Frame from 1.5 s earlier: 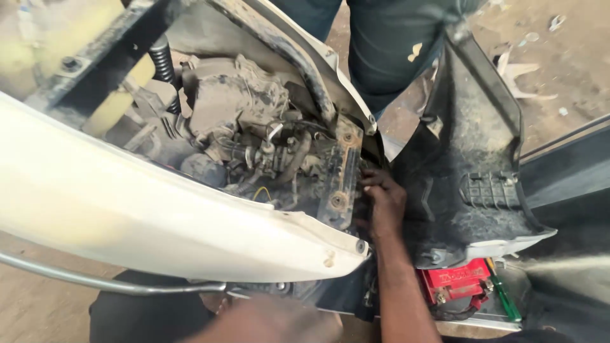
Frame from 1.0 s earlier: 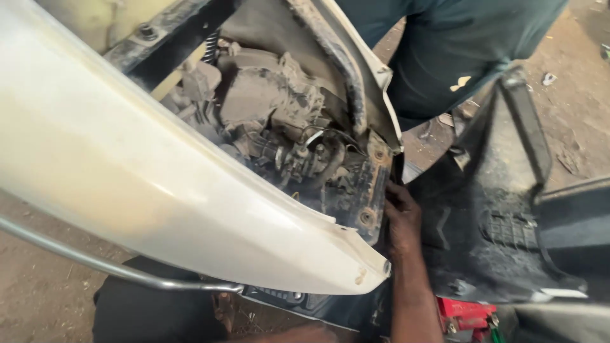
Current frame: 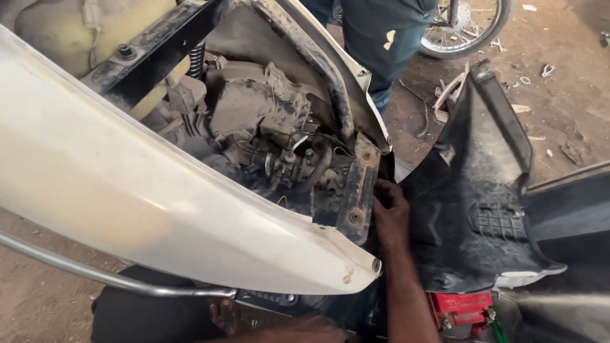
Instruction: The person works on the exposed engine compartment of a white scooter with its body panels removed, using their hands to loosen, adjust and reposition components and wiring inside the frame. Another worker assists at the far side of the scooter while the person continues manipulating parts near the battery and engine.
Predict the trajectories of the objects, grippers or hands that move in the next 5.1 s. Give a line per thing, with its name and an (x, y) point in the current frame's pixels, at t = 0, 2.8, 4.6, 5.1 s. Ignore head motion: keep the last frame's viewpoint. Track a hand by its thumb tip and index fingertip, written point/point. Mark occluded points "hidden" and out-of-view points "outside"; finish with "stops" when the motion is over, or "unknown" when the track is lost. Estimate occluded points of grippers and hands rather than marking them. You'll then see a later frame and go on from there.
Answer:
left hand: outside (318, 243)/(292, 217) (322, 231)/(289, 234) unknown
right hand: (371, 194)/(377, 185) (348, 292)/(360, 236) (356, 289)/(361, 232) (366, 302)/(385, 264)

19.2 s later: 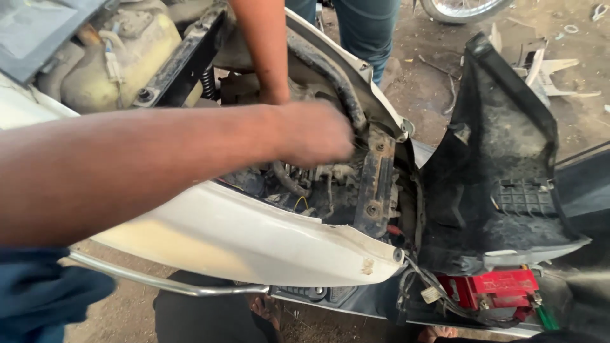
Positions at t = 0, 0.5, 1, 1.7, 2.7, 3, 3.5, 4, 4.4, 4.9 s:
black plastic body panel: (500, 171) (500, 171) (500, 171) (500, 171) (503, 189) (502, 187) (515, 189) (518, 200) (518, 200) (511, 199)
left hand: (318, 151)/(318, 150) (309, 171)/(310, 164) (334, 158)/(340, 151) (340, 168)/(333, 152) (352, 168)/(347, 157) (351, 159)/(344, 159) (352, 162)/(347, 161) (355, 153)/(346, 135) (341, 150)/(329, 140) (302, 155)/(304, 151)

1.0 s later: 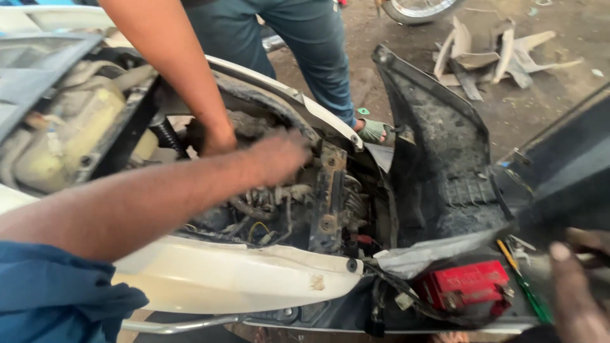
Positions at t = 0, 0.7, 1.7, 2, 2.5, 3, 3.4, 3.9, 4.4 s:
left hand: (286, 172)/(292, 164) (299, 179)/(290, 166) (308, 177)/(304, 167) (305, 169)/(302, 170) (306, 172)/(304, 171) (308, 163)/(298, 147) (295, 163)/(284, 156) (255, 176)/(259, 172) (259, 176)/(263, 175)
right hand: (554, 251)/(570, 243) (524, 243)/(532, 238) (517, 240)/(521, 242) (514, 239)/(523, 240) (510, 233)/(517, 229) (537, 252)/(543, 257) (512, 247)/(519, 246) (513, 249)/(521, 252) (523, 246)/(526, 249)

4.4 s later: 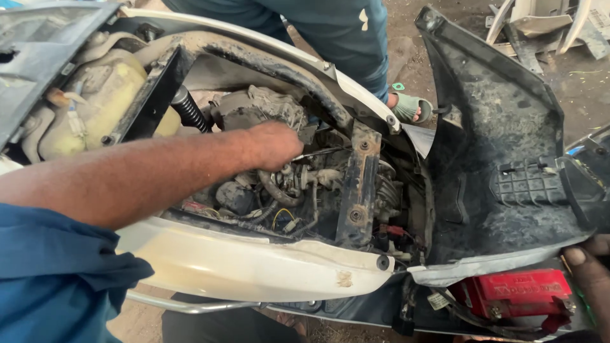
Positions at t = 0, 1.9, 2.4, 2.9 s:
green-handled screwdriver: (581, 300) hidden hidden (422, 227)
black plastic body panel: (498, 160) (478, 140) stops
left hand: (277, 158)/(281, 158) (273, 295)/(270, 272) (278, 306)/(278, 288) (263, 295)/(252, 284)
right hand: (572, 252)/(576, 255) (531, 187)/(536, 168) unknown

